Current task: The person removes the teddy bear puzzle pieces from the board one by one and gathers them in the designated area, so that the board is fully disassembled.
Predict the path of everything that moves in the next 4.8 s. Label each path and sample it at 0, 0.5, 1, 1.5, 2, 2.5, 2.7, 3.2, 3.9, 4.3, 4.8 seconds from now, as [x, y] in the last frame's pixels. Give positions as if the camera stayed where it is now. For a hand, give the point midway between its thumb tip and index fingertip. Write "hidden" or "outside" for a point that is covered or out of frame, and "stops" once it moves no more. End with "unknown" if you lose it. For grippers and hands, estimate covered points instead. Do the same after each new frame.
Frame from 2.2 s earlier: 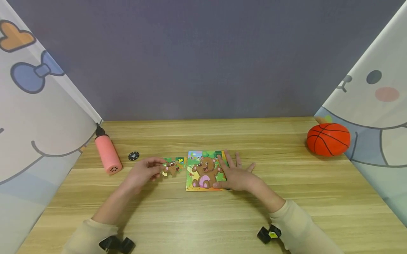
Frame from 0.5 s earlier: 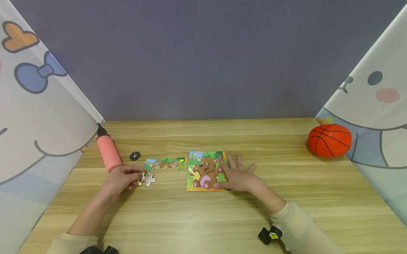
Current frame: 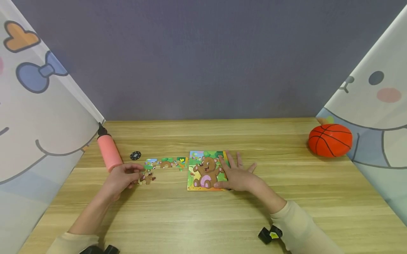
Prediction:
left hand: [138, 175] [145, 168] [168, 166] [183, 166] [197, 167] [206, 170] [207, 169] stops

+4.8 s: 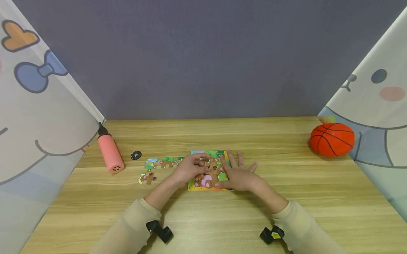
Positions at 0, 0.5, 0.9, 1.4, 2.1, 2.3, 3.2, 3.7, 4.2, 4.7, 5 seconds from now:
brown puzzle piece with bear mouth and chest: [212, 167] [213, 167] [212, 167] [209, 166] [201, 167] [198, 168] [176, 173] [168, 175] stops
left hand: [210, 166] [209, 168] [207, 165] [203, 163] [193, 166] [190, 167] [170, 171] [162, 174] [160, 175] [159, 176] [165, 175]

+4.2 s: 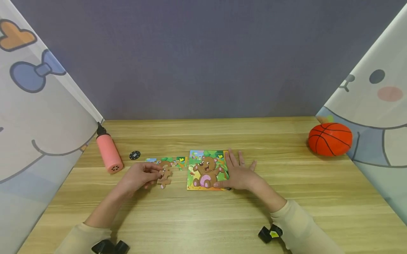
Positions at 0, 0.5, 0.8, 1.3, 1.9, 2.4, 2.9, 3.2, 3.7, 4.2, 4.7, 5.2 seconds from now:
left hand: [158, 175] [158, 176] [164, 175] [182, 171] [201, 172] [205, 174] [210, 173] [214, 171] [218, 170] [218, 169] stops

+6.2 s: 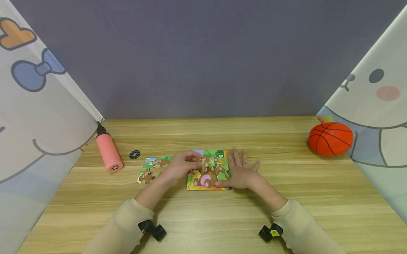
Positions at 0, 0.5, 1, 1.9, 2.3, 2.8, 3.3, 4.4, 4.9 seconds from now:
puzzle piece with bear paw and green leaves: [209, 164] [201, 165] [195, 167] [184, 174] [182, 175] [180, 176] [180, 176] hidden hidden
left hand: [202, 164] [194, 164] [187, 166] [175, 175] [173, 175] [173, 176] [172, 174] [194, 179] [195, 181]

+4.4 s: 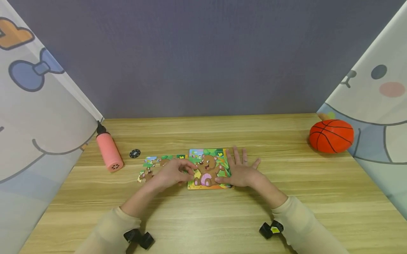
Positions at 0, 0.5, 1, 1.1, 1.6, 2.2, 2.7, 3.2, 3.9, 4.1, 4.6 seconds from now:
corner puzzle piece with bear foot: [197, 180] [197, 180] [197, 180] [197, 180] [197, 179] [198, 179] [199, 179] [195, 176] [188, 174] [185, 175] [175, 178]
left hand: [194, 177] [195, 180] [195, 180] [195, 180] [195, 180] [195, 180] [195, 175] [191, 170] [183, 169] [180, 171] [170, 173]

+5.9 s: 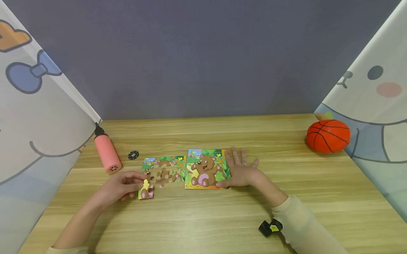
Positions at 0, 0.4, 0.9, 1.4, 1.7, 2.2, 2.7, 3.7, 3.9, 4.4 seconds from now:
corner puzzle piece with bear foot: [146, 191] [138, 196] [136, 197] stops
left hand: [140, 185] [133, 191] [131, 192] [131, 188] [136, 185] [149, 182] [157, 182] [190, 180] [194, 181] [201, 180]

